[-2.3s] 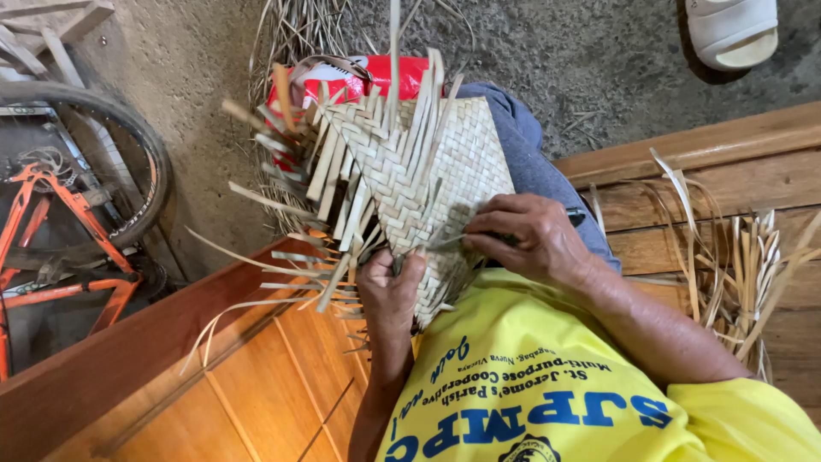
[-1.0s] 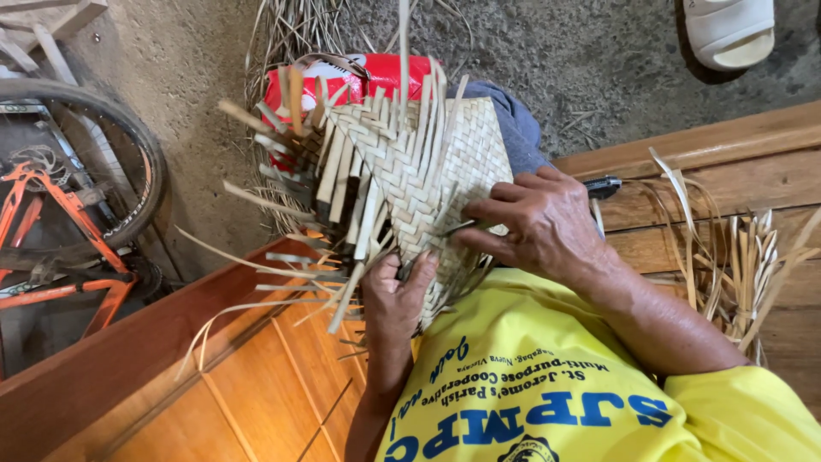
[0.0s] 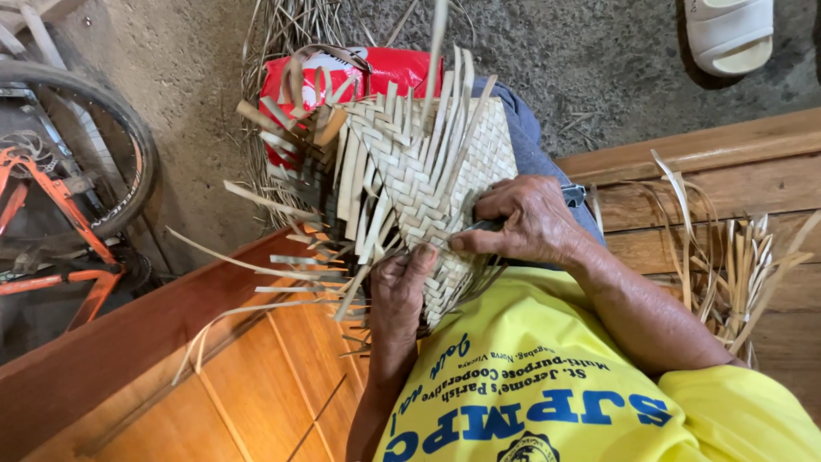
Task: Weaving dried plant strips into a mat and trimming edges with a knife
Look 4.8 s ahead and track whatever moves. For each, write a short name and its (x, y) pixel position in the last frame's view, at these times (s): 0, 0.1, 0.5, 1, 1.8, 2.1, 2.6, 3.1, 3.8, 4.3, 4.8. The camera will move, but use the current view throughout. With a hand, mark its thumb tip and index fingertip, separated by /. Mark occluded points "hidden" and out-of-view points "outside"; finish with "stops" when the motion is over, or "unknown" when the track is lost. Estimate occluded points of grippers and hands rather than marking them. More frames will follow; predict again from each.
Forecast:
partly woven straw basket: (417, 189) (417, 189) (413, 191) (410, 195) (398, 200) (400, 200) (401, 197) (396, 200) (401, 198) (398, 199) (390, 209)
black-handled knife: (494, 223) (494, 224) (491, 225) (497, 259) (482, 242) (486, 239) (487, 250) (468, 255) (461, 241) (458, 244) (497, 232)
left hand: (429, 243)/(417, 292) (429, 244)/(419, 291) (431, 249)/(427, 299) (421, 251)/(415, 292) (429, 258)/(425, 283) (429, 251)/(418, 284) (429, 253)/(429, 271) (415, 257)/(423, 294) (426, 254)/(432, 276) (421, 281)/(419, 294) (420, 286)/(406, 303)
right hand: (457, 241)/(498, 233) (457, 239)/(496, 233) (460, 236)/(491, 235) (466, 271)/(455, 235) (448, 251)/(452, 254) (455, 244)/(443, 231) (451, 241)/(451, 228) (449, 257)/(445, 244) (449, 248)/(454, 230) (442, 252)/(446, 232) (458, 223)/(448, 198)

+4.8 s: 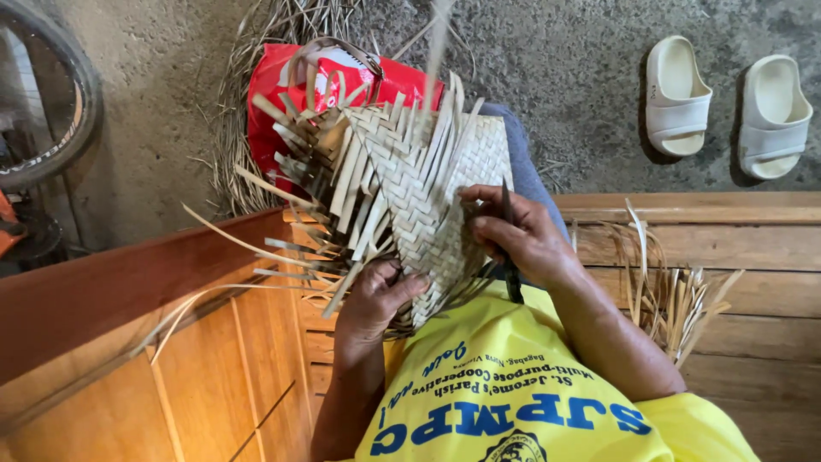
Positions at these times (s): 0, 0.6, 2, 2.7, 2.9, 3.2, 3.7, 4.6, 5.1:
partly woven straw basket: (413, 199) (418, 194) (433, 185) (424, 185) (431, 184) (426, 191) (424, 198) stops
black-handled knife: (511, 237) (497, 223) (512, 235) (496, 234) (499, 233) (501, 234) (506, 226) (508, 236) (511, 218)
left hand: (433, 277)/(415, 294) (413, 283)/(419, 281) (406, 269)/(405, 265) (394, 316)/(410, 299) (409, 240)/(399, 220) (406, 245)/(402, 233) (416, 253)/(412, 256) (428, 259)/(423, 275) (406, 280)/(411, 271)
right hand: (475, 224)/(467, 199) (464, 231)/(463, 218) (475, 236)/(472, 233) (462, 234)/(465, 237) (465, 236)/(464, 230) (464, 233)/(465, 229) (469, 222)/(469, 204) (469, 232)/(472, 222) (464, 218)/(467, 208)

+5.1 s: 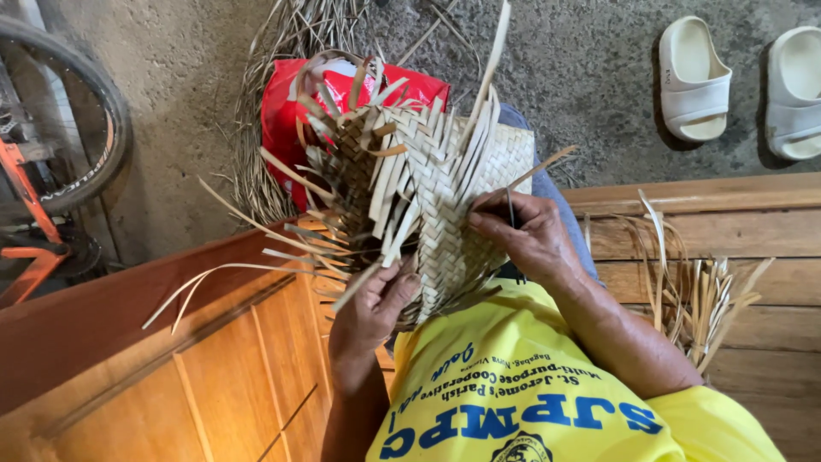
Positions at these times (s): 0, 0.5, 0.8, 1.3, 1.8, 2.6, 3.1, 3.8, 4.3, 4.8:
black-handled knife: (513, 218) (498, 216) (502, 209) (504, 202) (509, 210) (497, 247) (498, 242) (510, 236) (505, 231) (501, 227)
left hand: (411, 284)/(417, 274) (417, 282)/(418, 284) (416, 273)/(418, 284) (415, 273)/(420, 282) (408, 268)/(410, 277) (418, 258)/(416, 273) (422, 275)/(425, 270) (427, 281)/(429, 278) (416, 259)/(418, 292) (415, 261)/(423, 277)
right hand: (466, 220)/(469, 210) (455, 220)/(463, 213) (459, 215)/(464, 207) (469, 210)/(470, 209) (476, 220)/(465, 206) (479, 261)/(467, 230) (475, 241)/(480, 225) (463, 244)/(485, 231) (464, 231)/(485, 231) (466, 224)/(487, 230)

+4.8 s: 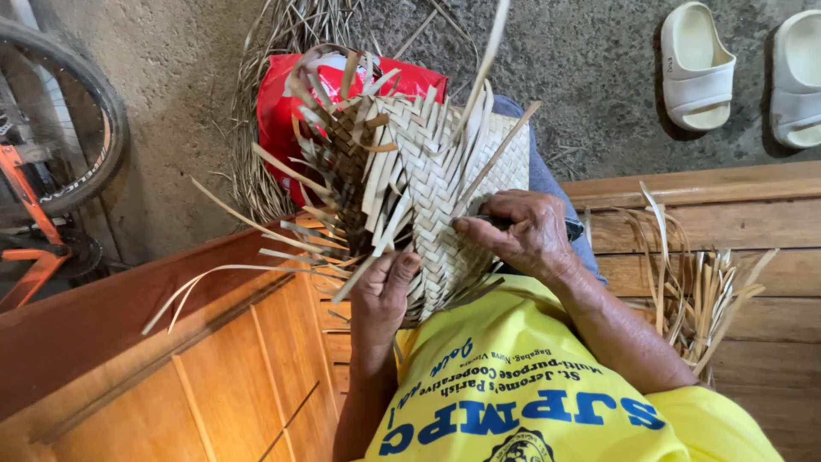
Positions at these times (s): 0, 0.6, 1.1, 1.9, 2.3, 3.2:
partly woven straw basket: (427, 196) (429, 200) (434, 196) (410, 191) (389, 188) (403, 180)
black-handled knife: (500, 223) (505, 227) (504, 228) (517, 200) (523, 188) (503, 204)
left hand: (413, 259)/(421, 275) (412, 277)/(410, 286) (402, 278)/(393, 276) (409, 253)/(415, 261) (376, 244)/(378, 252) (405, 240)/(399, 249)
right hand: (464, 221)/(485, 226) (468, 226)/(493, 233) (468, 227)/(492, 234) (445, 201)/(463, 210) (506, 201)/(520, 184) (490, 211)/(513, 198)

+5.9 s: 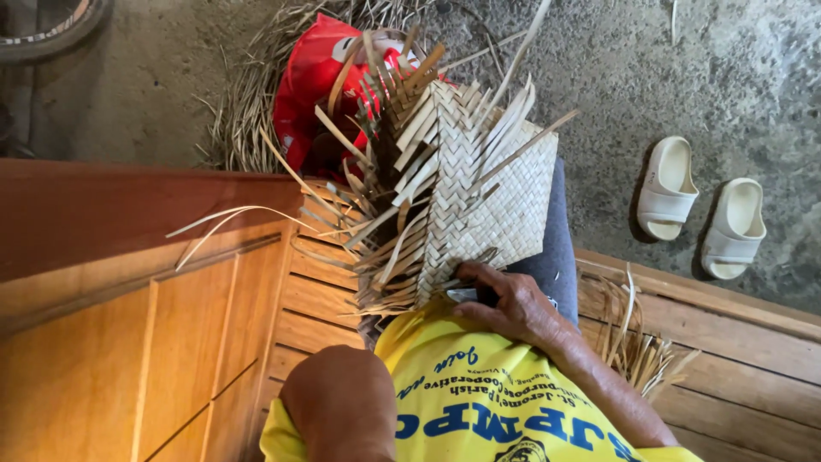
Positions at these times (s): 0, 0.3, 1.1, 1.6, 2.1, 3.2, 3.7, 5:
partly woven straw basket: (455, 190) (458, 188) (464, 190) (467, 190) (477, 188) (507, 183) (500, 181) (499, 185)
black-handled knife: (471, 295) (474, 292) (477, 292) (477, 292) (483, 289) (557, 259) (542, 265) (531, 281)
right hand: (453, 312)/(455, 269) (452, 309)/(455, 267) (459, 309)/(461, 270) (459, 309)/(460, 266) (463, 307)/(465, 271) (561, 258)/(553, 243) (531, 274)/(530, 255) (528, 293)/(518, 281)

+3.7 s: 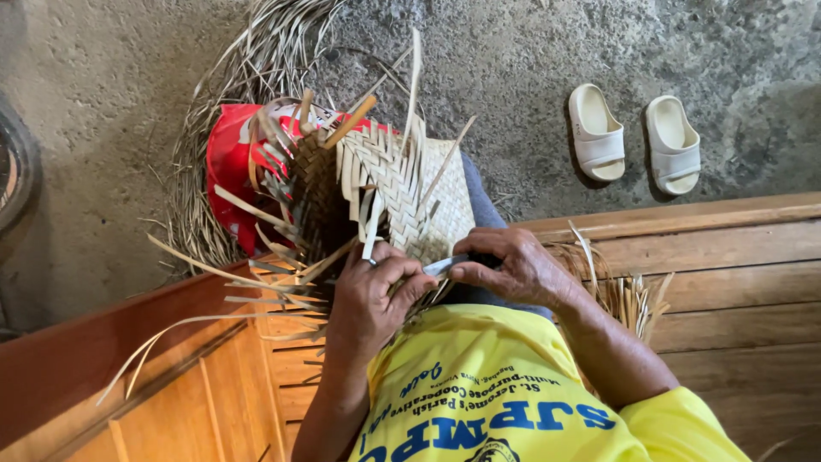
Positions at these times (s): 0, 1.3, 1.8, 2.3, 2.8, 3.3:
black-handled knife: (462, 262) (460, 279) (461, 288) (528, 269) (498, 275) (472, 287)
left hand: (433, 277)/(423, 278) (437, 290)/(436, 289) (440, 293)/(442, 294) (407, 278)/(406, 279) (430, 294)/(428, 297) (437, 302)/(439, 303)
right hand: (453, 274)/(450, 256) (460, 291)/(451, 283) (457, 304)/(455, 301) (527, 285)/(512, 282) (501, 282)/(495, 283) (472, 307)/(466, 291)

